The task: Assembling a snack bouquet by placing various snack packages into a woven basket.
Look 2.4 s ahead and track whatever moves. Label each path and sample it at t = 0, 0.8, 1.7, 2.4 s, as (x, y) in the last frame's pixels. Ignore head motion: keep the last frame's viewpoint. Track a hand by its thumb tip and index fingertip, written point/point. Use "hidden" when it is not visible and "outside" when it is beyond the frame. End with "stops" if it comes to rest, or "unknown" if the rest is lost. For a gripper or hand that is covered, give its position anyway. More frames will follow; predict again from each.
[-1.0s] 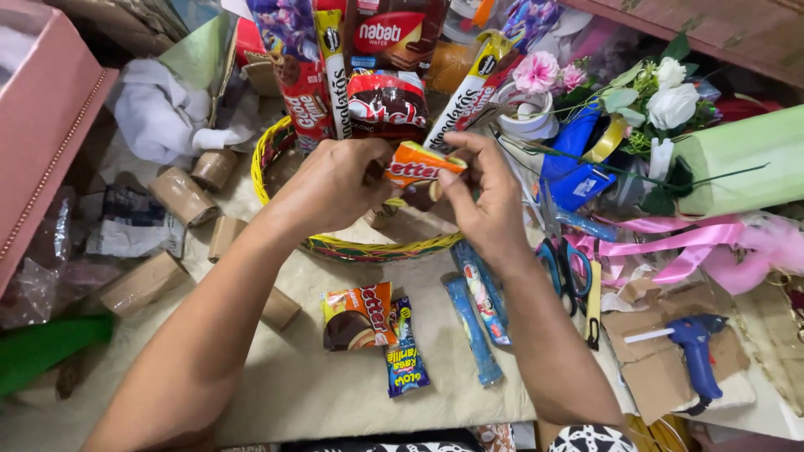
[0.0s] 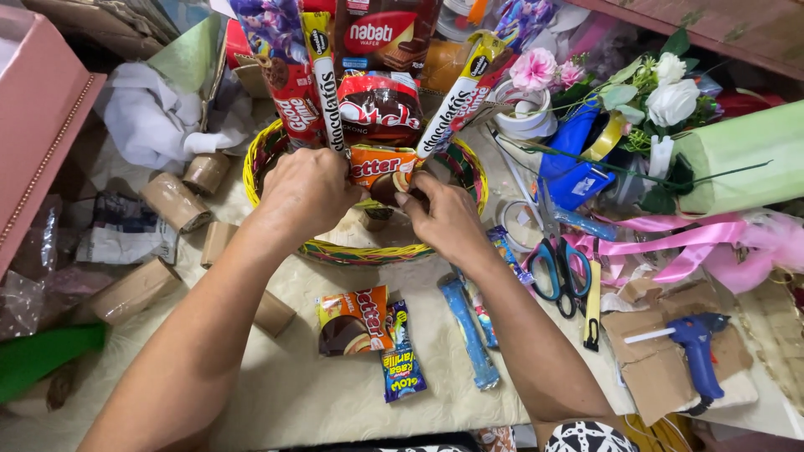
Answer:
left hand: (359, 189)/(341, 187) (365, 217)/(338, 198) (382, 223)/(356, 209) (383, 216)/(348, 209)
right hand: (400, 201)/(407, 199) (402, 197)/(406, 199) (418, 185)/(414, 180) (410, 184)/(416, 192)

